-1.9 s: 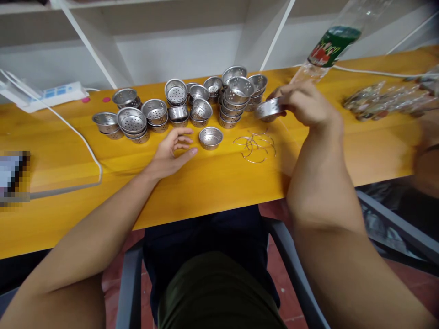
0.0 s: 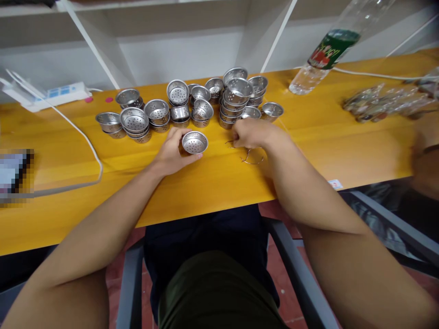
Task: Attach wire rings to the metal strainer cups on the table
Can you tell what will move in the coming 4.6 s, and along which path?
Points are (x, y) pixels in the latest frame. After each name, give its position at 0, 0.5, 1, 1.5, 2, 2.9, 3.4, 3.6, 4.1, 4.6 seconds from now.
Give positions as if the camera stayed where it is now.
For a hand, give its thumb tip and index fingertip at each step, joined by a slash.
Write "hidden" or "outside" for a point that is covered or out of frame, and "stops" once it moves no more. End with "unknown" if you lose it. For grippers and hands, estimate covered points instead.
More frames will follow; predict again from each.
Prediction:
perforated steel strainer cup: (195, 143) (193, 143) (190, 140) (183, 140) (185, 140) stops
thin wire ring: (233, 143) (226, 153) (209, 114) (202, 122) (198, 125) (198, 129) (191, 138) (190, 143) stops
left hand: (197, 156)/(191, 134) (196, 155)/(190, 133) (198, 153)/(187, 129) (202, 151)/(183, 129) unknown
right hand: (237, 143)/(237, 142) (224, 145)/(225, 145) (205, 127)/(209, 118) (203, 128)/(201, 127) (200, 129)/(193, 127) (197, 132)/(190, 131) (196, 134)/(191, 138) (192, 145)/(195, 141) (193, 151)/(199, 141) (194, 153)/(198, 143)

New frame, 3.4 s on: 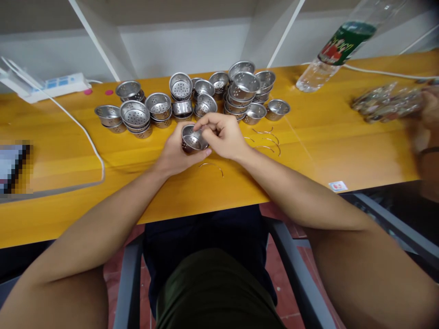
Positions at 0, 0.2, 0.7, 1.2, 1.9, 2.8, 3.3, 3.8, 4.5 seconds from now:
perforated steel strainer cup: (193, 139) (189, 137) (190, 137) (190, 137) (186, 132) (336, 34) (285, 98) stops
left hand: (213, 152)/(197, 127) (209, 147)/(193, 128) (206, 151)/(192, 128) (207, 151)/(193, 126) (205, 145)/(186, 121) (199, 150)/(194, 131) (198, 148)/(196, 136) stops
right hand: (199, 130)/(194, 133) (196, 141)/(198, 137) (196, 147)/(203, 137) (197, 149)/(201, 139) (201, 144)/(193, 137) (242, 85)/(258, 82) (283, 108)/(299, 101) unknown

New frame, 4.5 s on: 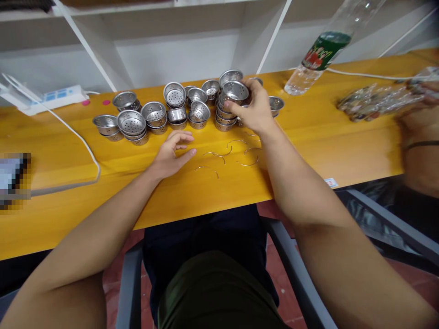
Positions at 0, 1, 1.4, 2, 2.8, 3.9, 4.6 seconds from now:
perforated steel strainer cup: hidden (190, 135) (178, 137) (181, 139) (184, 141) (188, 144) (192, 146)
thin wire ring: hidden hidden (215, 154) (212, 149) (210, 119) (196, 132) (194, 141)
left hand: (193, 153)/(192, 142) (198, 155)/(186, 127) (195, 150)/(177, 128) (197, 152)/(181, 129) (200, 156)/(182, 127) (203, 161)/(189, 135) (210, 167)/(194, 133)

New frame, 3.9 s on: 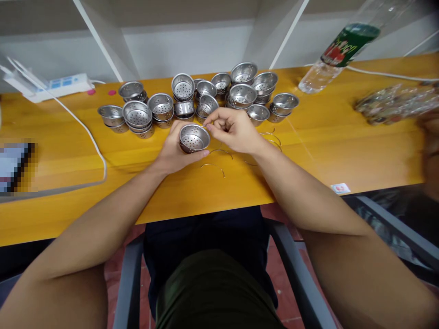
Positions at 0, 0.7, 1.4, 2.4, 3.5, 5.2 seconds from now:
thin wire ring: (204, 126) (201, 136) (198, 141) (198, 140) hidden hidden
left hand: (209, 157)/(195, 129) (216, 164)/(201, 128) (212, 157)/(197, 136) (211, 155)/(197, 130) (211, 153)/(195, 114) (206, 158)/(207, 148)
right hand: (201, 130)/(205, 129) (201, 136)/(199, 133) (202, 145)/(204, 138) (201, 144)/(202, 133) (203, 141)/(199, 137) unknown

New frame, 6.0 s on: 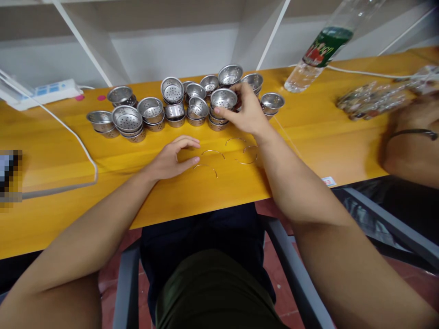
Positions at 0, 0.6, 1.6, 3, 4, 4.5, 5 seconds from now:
stack of steel strainer cups: (222, 108) (223, 104) (220, 108) (221, 106) (219, 108) (216, 116) (195, 129)
perforated steel strainer cup: hidden hidden hidden hidden hidden (208, 137) (185, 148)
left hand: (201, 160)/(199, 151) (201, 159)/(199, 150) (199, 159)/(199, 150) (196, 156)/(197, 144) (198, 158)/(197, 148) (199, 159)/(193, 132) (202, 156)/(194, 128)
right hand: (211, 113)/(222, 91) (209, 114)/(220, 85) (206, 113)/(214, 90) (208, 111)/(220, 87) (208, 107)/(216, 85) (205, 122)/(209, 93) (199, 122)/(185, 105)

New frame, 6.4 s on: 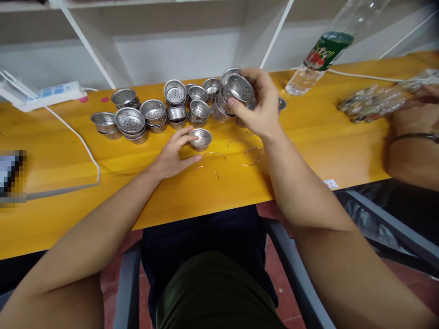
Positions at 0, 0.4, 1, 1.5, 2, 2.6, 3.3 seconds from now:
stack of steel strainer cups: (232, 98) (224, 110) stops
perforated steel strainer cup: (200, 140) (194, 142) (183, 129) (183, 129) (182, 129) (183, 134) (178, 137)
thin wire ring: (217, 154) (217, 154) (215, 155) (211, 154) (210, 151) (212, 153) (210, 128)
left hand: (200, 158)/(198, 139) (193, 152)/(188, 148) (191, 143)/(176, 115) (193, 143)/(176, 114) (193, 143)/(175, 115) (195, 147)/(179, 124) (197, 148)/(179, 124)
right hand: (213, 110)/(221, 71) (217, 116)/(221, 94) (217, 150)/(215, 147) (215, 155)/(215, 154) (217, 151)/(215, 149) (218, 155)/(217, 153) (198, 128)/(199, 118)

